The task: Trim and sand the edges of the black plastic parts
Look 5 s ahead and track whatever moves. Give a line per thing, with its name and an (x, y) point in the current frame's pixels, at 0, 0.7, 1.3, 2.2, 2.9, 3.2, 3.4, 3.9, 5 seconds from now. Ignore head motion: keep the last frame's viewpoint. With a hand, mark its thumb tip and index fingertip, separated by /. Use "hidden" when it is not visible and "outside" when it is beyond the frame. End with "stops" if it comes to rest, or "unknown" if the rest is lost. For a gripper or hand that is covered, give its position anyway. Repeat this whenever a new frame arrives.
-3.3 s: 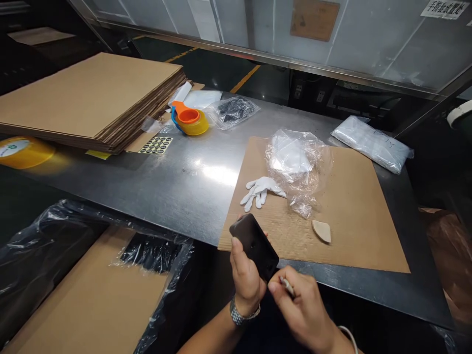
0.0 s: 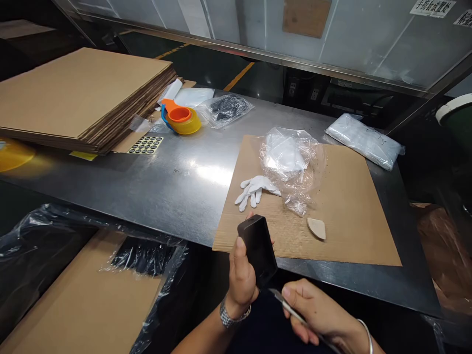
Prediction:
black rectangular plastic part: hidden (270, 260) (281, 272) (286, 285) (281, 279) (282, 281) (284, 282) (308, 272) (281, 298)
metal utility knife: (295, 314) (340, 235) (347, 241) stops
right hand: (281, 283)/(286, 315) (332, 231)/(331, 224) (272, 304)/(267, 295) (295, 277)/(296, 246) (290, 292)/(287, 252) (292, 305)/(287, 257) (299, 277)/(293, 263) (329, 277)/(327, 269) (303, 276)/(299, 262)

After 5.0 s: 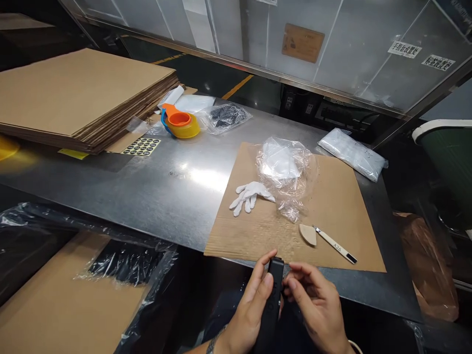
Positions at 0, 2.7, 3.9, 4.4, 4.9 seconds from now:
black rectangular plastic part: (272, 300) (273, 308) hidden (273, 310) (272, 308)
metal utility knife: (335, 245) (298, 284) (300, 279) (306, 279) (318, 245)
right hand: (294, 278)/(291, 265) (299, 291)/(292, 279) (299, 286)/(293, 274) (293, 286)/(290, 283) (308, 238)/(309, 252)

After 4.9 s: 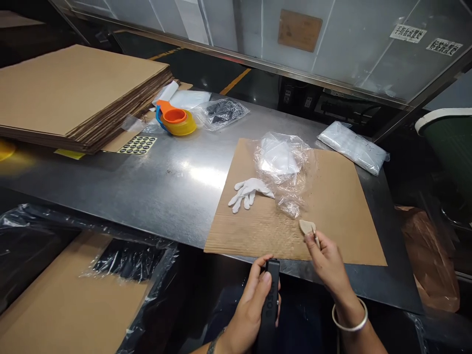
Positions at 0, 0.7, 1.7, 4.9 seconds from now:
black rectangular plastic part: (271, 303) (274, 264) (284, 256) (276, 232)
metal utility knife: (316, 240) (332, 235) stops
left hand: (269, 271)/(271, 256) (255, 252)/(250, 247) (266, 280)/(271, 257) unknown
right hand: (307, 233)/(308, 247) (292, 305)/(287, 260) (299, 238)/(290, 230) (287, 177)/(287, 174)

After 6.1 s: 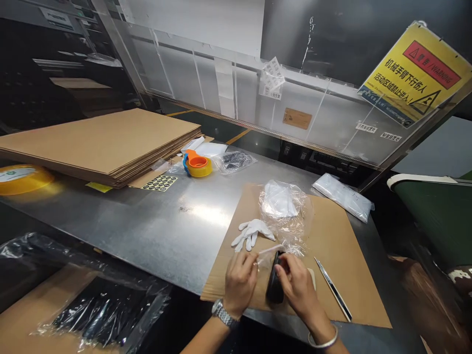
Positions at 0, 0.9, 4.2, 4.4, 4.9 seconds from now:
black rectangular plastic part: (275, 279) (265, 300) hidden hidden hidden
beige wedge-shaped sanding pad: (312, 279) (312, 279) (312, 279) (309, 283) (292, 310)
small clear plastic bag: (269, 253) (258, 267) hidden hidden hidden
black rectangular plastic part: hidden hidden (360, 241) (303, 268) (281, 313)
left hand: (254, 262)/(261, 257) (254, 287)/(261, 281) unknown
right hand: (277, 269)/(276, 272) (274, 303)/(270, 308) (370, 254)/(371, 235) (326, 302)/(325, 263) (306, 324)/(297, 293)

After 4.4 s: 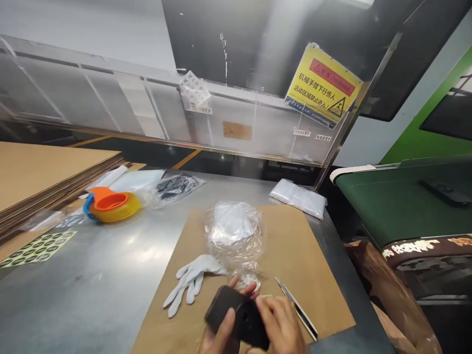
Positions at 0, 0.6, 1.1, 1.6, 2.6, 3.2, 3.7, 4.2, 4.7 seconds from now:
beige wedge-shaped sanding pad: (262, 316) outside outside outside outside outside outside outside outside
black rectangular plastic part: (239, 317) outside outside outside hidden outside outside outside outside
left hand: (226, 309)/(232, 285) outside outside (197, 345)/(220, 332) unknown
right hand: outside/(264, 298) outside outside outside outside outside outside outside outside

